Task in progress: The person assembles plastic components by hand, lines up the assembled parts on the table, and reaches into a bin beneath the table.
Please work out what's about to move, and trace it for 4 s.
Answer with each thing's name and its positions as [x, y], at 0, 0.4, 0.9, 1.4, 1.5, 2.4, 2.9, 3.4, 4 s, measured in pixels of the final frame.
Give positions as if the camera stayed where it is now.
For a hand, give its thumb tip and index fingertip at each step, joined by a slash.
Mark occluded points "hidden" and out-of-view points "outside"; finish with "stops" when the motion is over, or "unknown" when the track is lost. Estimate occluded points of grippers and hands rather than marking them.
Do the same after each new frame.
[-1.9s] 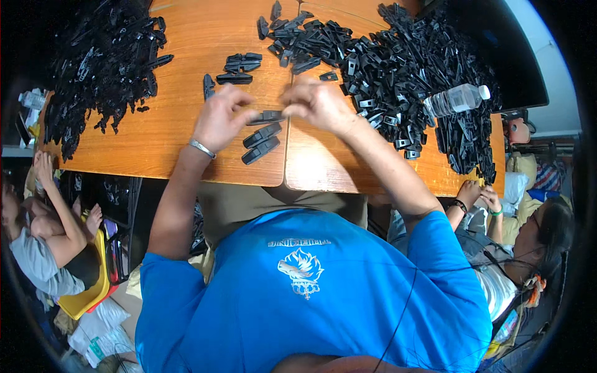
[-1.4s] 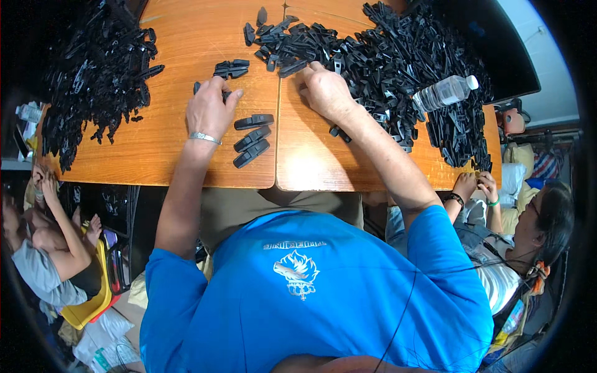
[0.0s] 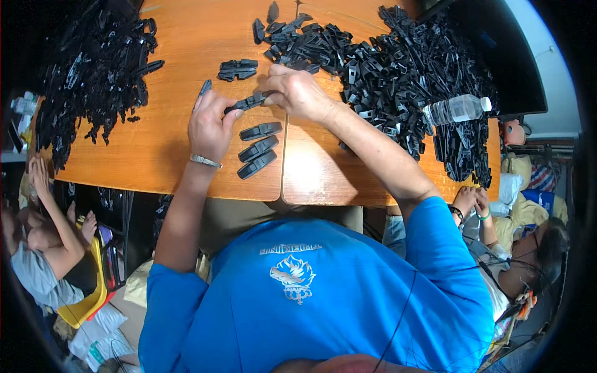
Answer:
black plastic buckle: [246, 103] [247, 103] [261, 116] [270, 124] stops
black plastic buckle: [306, 68] [306, 68] [306, 68] [295, 69] [289, 73] [289, 89] [276, 85] [261, 90] [270, 100]
left hand: [237, 112]/[232, 105] [237, 111]/[233, 104] [243, 116]/[242, 106] [290, 76]/[285, 72] [279, 76]/[275, 73] [279, 88]/[278, 79] [270, 84]/[271, 72] [251, 107]/[255, 94] [261, 100]/[266, 89]
right hand: [268, 101]/[264, 92] [271, 101]/[264, 90] [269, 115]/[270, 106] [301, 67]/[300, 60] [295, 68]/[293, 62] [299, 100]/[304, 91] [291, 100]/[293, 90] [282, 82]/[277, 73] [300, 93]/[301, 84]

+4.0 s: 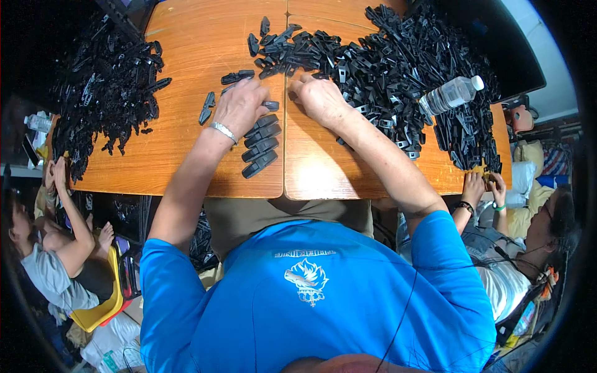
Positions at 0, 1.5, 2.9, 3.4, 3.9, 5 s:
black plastic buckle: [268, 105] [264, 118] stops
black plastic buckle: hidden [245, 83] [256, 96] [259, 98] [257, 105] [258, 111]
black plastic buckle: [207, 108] [207, 108] [207, 108] [207, 108] [207, 108] [244, 95]
left hand: [260, 107]/[264, 96] [244, 90]/[240, 83] [250, 104]/[245, 97] [250, 105]/[246, 99] [248, 109]/[246, 101] [237, 97]/[236, 88]
right hand: [296, 97]/[296, 89] [267, 77]/[264, 74] [297, 103]/[296, 93] [277, 96]/[276, 83] [266, 110]/[264, 98] [289, 91]/[283, 85]

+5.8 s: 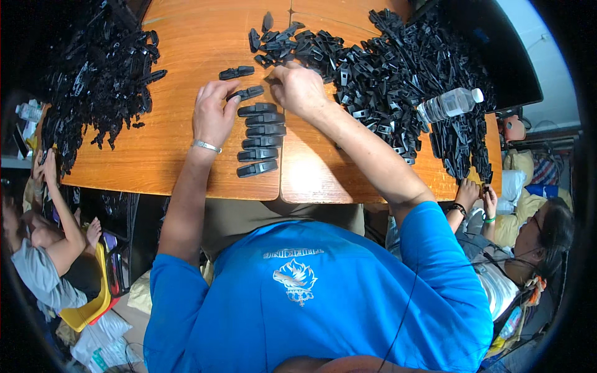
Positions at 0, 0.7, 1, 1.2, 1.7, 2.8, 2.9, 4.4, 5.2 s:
black plastic buckle: [245, 93] [244, 94] [245, 94] [243, 94] [245, 93] [237, 114] [229, 119] hidden hidden
black plastic buckle: [236, 73] [236, 73] [236, 73] [236, 73] [236, 73] [236, 73] [236, 73] [256, 117] [258, 137]
left hand: [237, 98]/[237, 86] [252, 114]/[252, 113] [239, 98]/[234, 91] [239, 100]/[234, 93] [241, 99]/[236, 91] [268, 151]/[263, 122] [260, 156]/[254, 128] [243, 125]/[241, 116] [271, 100]/[272, 89]
right hand: [275, 89]/[277, 79] [274, 119]/[273, 106] [289, 97]/[288, 84] [290, 93]/[289, 81] [260, 95]/[258, 81] [314, 114]/[311, 100] [314, 115]/[311, 101] [275, 121]/[274, 108] [312, 103]/[314, 95]

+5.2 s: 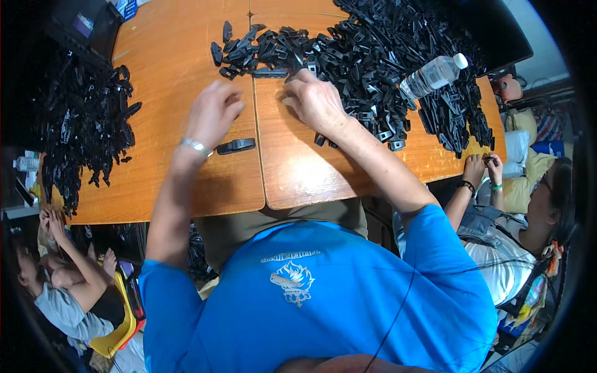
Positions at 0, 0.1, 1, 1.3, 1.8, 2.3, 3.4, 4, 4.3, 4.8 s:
black plastic buckle: [270, 72] [270, 72] [234, 122] [231, 120] [232, 120] [232, 133] [230, 138] stops
black plastic buckle: hidden hidden hidden hidden hidden hidden [211, 97] [227, 107] [224, 102] [230, 105]
small black plastic clip: hidden hidden [287, 120] [289, 113] [252, 113] hidden hidden hidden hidden hidden
small black plastic clip: hidden hidden hidden hidden hidden hidden hidden [263, 97] [248, 97] [258, 99]
left hand: [243, 111]/[242, 99] [261, 87]/[260, 75] [232, 128]/[225, 122] [225, 128]/[218, 123] [229, 129]/[223, 123] [220, 136]/[218, 126] [211, 97]/[205, 85] [221, 114]/[217, 107] [225, 112]/[219, 106] [221, 106]/[223, 92]
right hand: [285, 104]/[286, 96] [294, 94]/[292, 88] [288, 126]/[291, 116] [290, 122]/[295, 112] [256, 120]/[253, 108] [241, 130]/[240, 119] [237, 86]/[238, 77] [267, 104]/[268, 93] [251, 106]/[252, 93] [259, 109]/[260, 95]

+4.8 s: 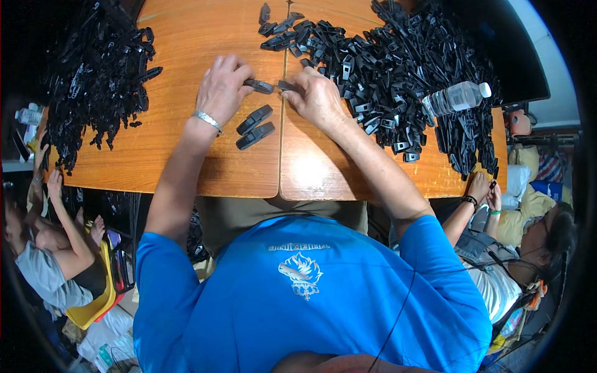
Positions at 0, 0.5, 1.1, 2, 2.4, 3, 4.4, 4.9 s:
black plastic buckle: [258, 86] [254, 88] [258, 105] stops
black plastic buckle: hidden [277, 41] [277, 41] [251, 70] [255, 80] [254, 83] [252, 98] [252, 98]
black plastic buckle: hidden [287, 22] [287, 22] [287, 22] [287, 22] [287, 22] [286, 29] [247, 54]
small black plastic clip: [286, 86] [272, 85] hidden hidden hidden hidden hidden hidden
left hand: [247, 85]/[252, 71] [249, 94]/[245, 85] [263, 55]/[259, 51] [247, 76]/[239, 76] [245, 76]/[253, 67] [246, 90]/[242, 83] [280, 37]/[275, 31] [239, 56]/[245, 49]
right hand: [286, 96]/[289, 82] [275, 93]/[274, 78] [295, 73]/[300, 65] [281, 86]/[288, 78] [291, 89]/[298, 82] [275, 88]/[274, 75] [274, 81]/[278, 69] [291, 93]/[293, 84]

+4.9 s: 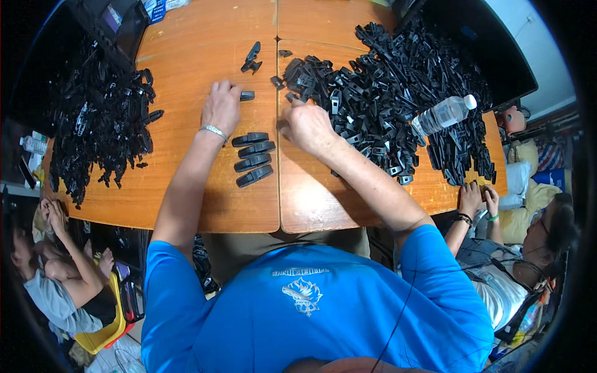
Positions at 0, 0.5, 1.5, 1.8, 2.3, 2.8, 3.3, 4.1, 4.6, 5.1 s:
black plastic buckle: [243, 96] [240, 98] [242, 98] [243, 97] [249, 128] stops
black plastic buckle: [253, 52] [253, 52] [253, 52] [253, 52] [253, 52] [254, 47] [233, 96] [236, 100] [239, 101] [234, 102]
left hand: [236, 97]/[241, 89] [233, 105]/[230, 97] [237, 107]/[235, 99] [239, 107]/[236, 99] [240, 80]/[240, 77] [251, 51]/[247, 50] [240, 95]/[231, 81] [230, 110]/[225, 105] [227, 110]/[228, 103] [218, 108]/[222, 102]
right hand: [287, 130]/[288, 121] [257, 101]/[258, 88] [262, 97]/[261, 88] [261, 100]/[257, 92] [262, 85]/[262, 80] [265, 77]/[261, 73] [264, 91]/[253, 83] [256, 98]/[248, 89] [236, 89]/[239, 82] [305, 88]/[304, 84]

